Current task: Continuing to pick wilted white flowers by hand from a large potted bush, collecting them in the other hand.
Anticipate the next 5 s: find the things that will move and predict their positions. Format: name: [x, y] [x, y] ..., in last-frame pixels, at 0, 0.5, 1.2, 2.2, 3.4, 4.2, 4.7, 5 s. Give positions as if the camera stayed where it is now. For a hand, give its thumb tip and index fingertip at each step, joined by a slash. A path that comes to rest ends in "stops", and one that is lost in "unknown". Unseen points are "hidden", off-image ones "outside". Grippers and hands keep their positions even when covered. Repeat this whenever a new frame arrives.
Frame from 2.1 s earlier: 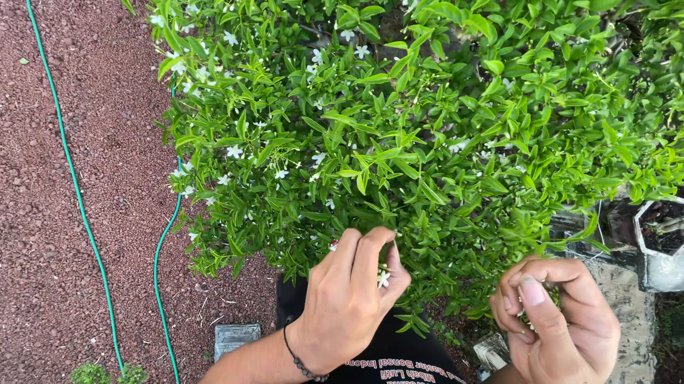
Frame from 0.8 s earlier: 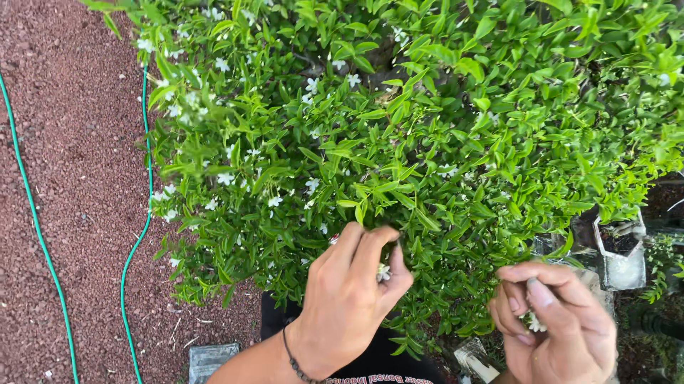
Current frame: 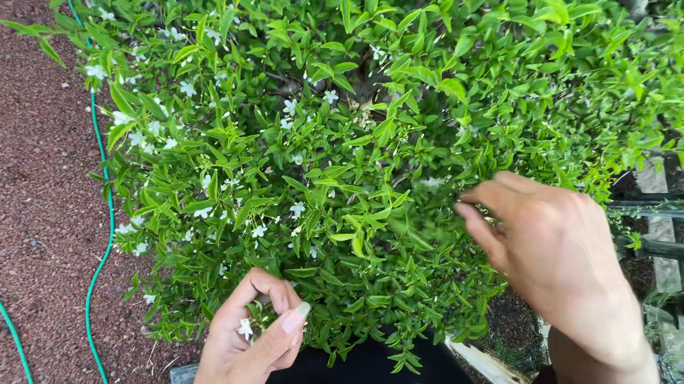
bunch of picked white flowers: [250, 325] [252, 322] [238, 336] hidden [172, 347] [215, 315] [238, 298] [234, 301]
bunch of picked white flowers: [519, 237] [484, 211] [479, 220] [492, 337] [425, 307] [356, 277] [322, 261] [317, 293]
left hand: [302, 319]/[285, 321] [299, 318]/[281, 320] [281, 319]/[265, 326] [300, 246]/[300, 227] [167, 337]/[184, 327] [276, 265]/[273, 239] [272, 275]/[271, 257] [271, 275]/[265, 257]
right hand: [464, 218]/[474, 214] [446, 210]/[445, 203] [450, 210]/[453, 203] [509, 337]/[493, 329] [386, 312]/[391, 314] [315, 255]/[310, 228] [305, 252]/[300, 243] [303, 272]/[306, 259]

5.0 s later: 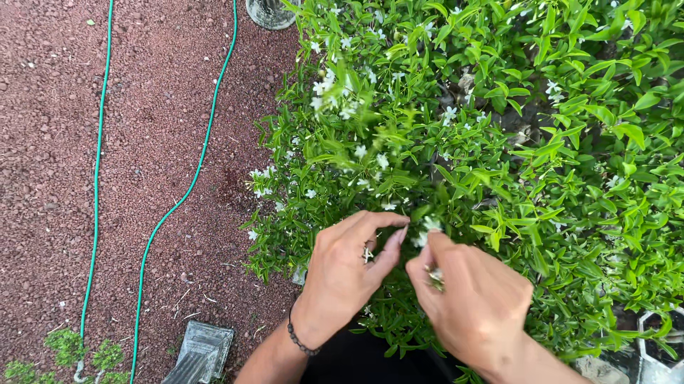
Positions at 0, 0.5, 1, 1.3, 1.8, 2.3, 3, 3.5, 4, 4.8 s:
bunch of picked white flowers: [367, 254] [372, 228] [321, 249] [312, 201] [327, 188] [321, 208] [325, 225] [324, 193] [358, 173] [312, 169]
bunch of picked white flowers: [435, 275] [491, 279] [521, 290] [522, 290] [524, 295] [518, 297] hidden hidden hidden hidden
left hand: [404, 244]/[405, 227] [393, 200]/[386, 192] [346, 214]/[341, 200] [345, 192]/[345, 180] [361, 185]/[369, 168] [336, 185]/[335, 175] [338, 216]/[347, 207] [348, 187]/[353, 173] [356, 181]/[378, 161] [315, 176]/[325, 168]
right hand: [427, 253]/[433, 244] [507, 264]/[479, 262] [533, 271]/[504, 271] [534, 268]/[506, 269] [536, 272]/[510, 273] [530, 276]/[504, 278] [396, 200]/[406, 200] [410, 206]/[406, 183] [419, 218]/[416, 210] [407, 201]/[412, 196]

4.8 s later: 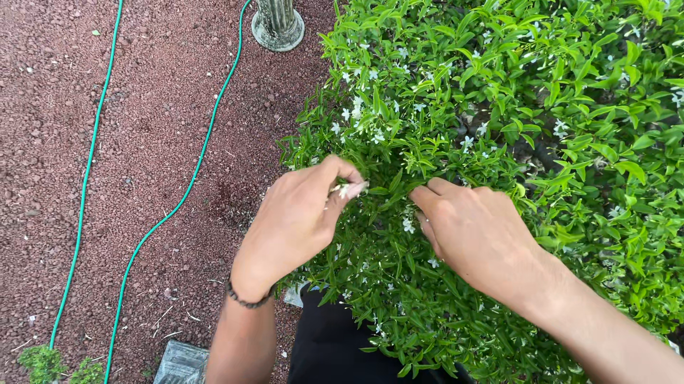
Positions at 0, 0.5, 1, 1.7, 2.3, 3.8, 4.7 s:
bunch of picked white flowers: [344, 190] [321, 232] [319, 239] [386, 214] [398, 198] [381, 230] [429, 244]
bunch of picked white flowers: hidden [431, 211] [576, 275] [533, 339] [520, 350] [461, 288] [568, 341]
left hand: [347, 197]/[356, 190] [346, 231]/[349, 225] [327, 218]/[329, 229] [410, 216]/[409, 200] [406, 207]/[405, 195] [403, 221]/[403, 217] [437, 260]/[444, 270]
right hand: [425, 224]/[430, 219] [415, 221]/[406, 213] [578, 234]/[564, 277] [514, 323]/[488, 324] [505, 332]/[477, 336] [451, 284]/[450, 271] [572, 326]/[542, 319]

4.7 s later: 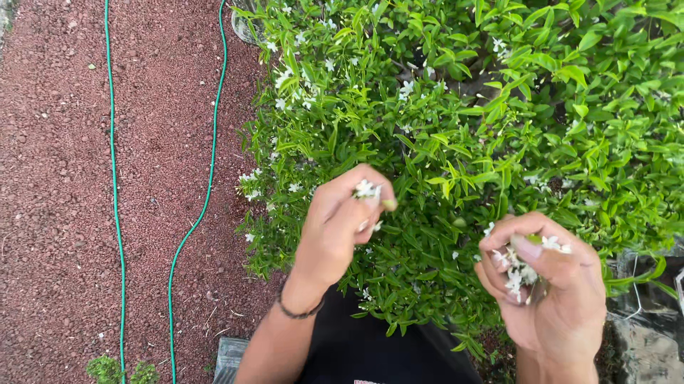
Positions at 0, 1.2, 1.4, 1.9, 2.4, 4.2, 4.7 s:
bunch of picked white flowers: [367, 194] [360, 190] [331, 235] [330, 244] [250, 298] hidden hidden
bunch of picked white flowers: [520, 267] [640, 270] [625, 186] [610, 106] outside hidden hidden
left hand: [375, 208]/[388, 218] [382, 203]/[379, 189] [346, 243]/[349, 233] [354, 256]/[354, 249] [273, 312]/[280, 309] [291, 255]/[287, 258] [266, 272]/[262, 279]
right hand: [521, 251]/[495, 249] [610, 239]/[598, 223] [574, 172]/[568, 150] [569, 115]/[570, 107] [619, 379]/[612, 371] unknown

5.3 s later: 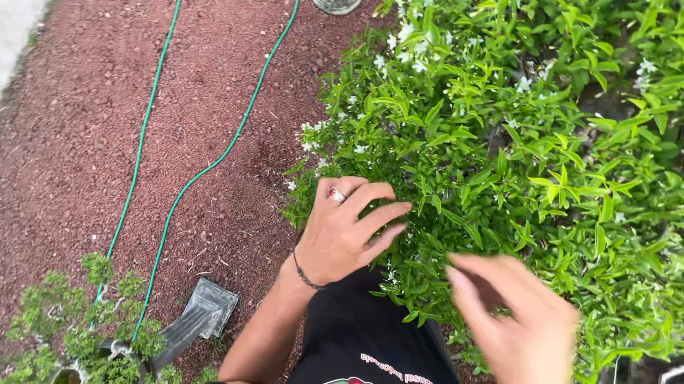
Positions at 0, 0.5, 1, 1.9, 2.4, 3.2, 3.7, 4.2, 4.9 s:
left hand: [401, 226]/[404, 213] [383, 212]/[390, 203] [388, 218]/[391, 201] [316, 182]/[322, 174] [332, 163]/[344, 147] [342, 151]/[348, 150] [346, 203]/[353, 201] [343, 194]/[345, 185] [350, 204]/[354, 197]
right hand: [467, 284]/[470, 268] [399, 219]/[407, 209] [412, 229]/[408, 227] [426, 209]/[429, 212] [419, 215]/[422, 215] [438, 256]/[439, 254] [410, 254]/[400, 237] [404, 233]/[396, 217] [396, 232]/[390, 214]

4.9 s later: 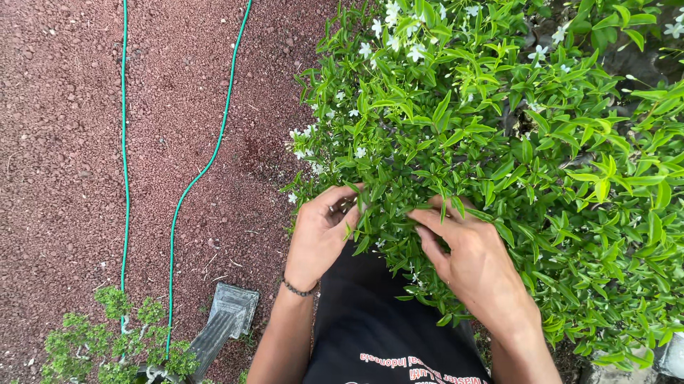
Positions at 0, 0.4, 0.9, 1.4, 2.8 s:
small bunch of white flowers: hidden hidden hidden [341, 210] [363, 263]
left hand: [362, 213]/[365, 204] [371, 206]/[371, 198] [377, 208]/[375, 206] [334, 222]/[332, 216] [389, 261]/[395, 247]
right hand: [420, 239]/[410, 220] [422, 237]/[419, 226] [426, 239]/[426, 228] [434, 237]/[426, 221] [436, 232]/[432, 224]

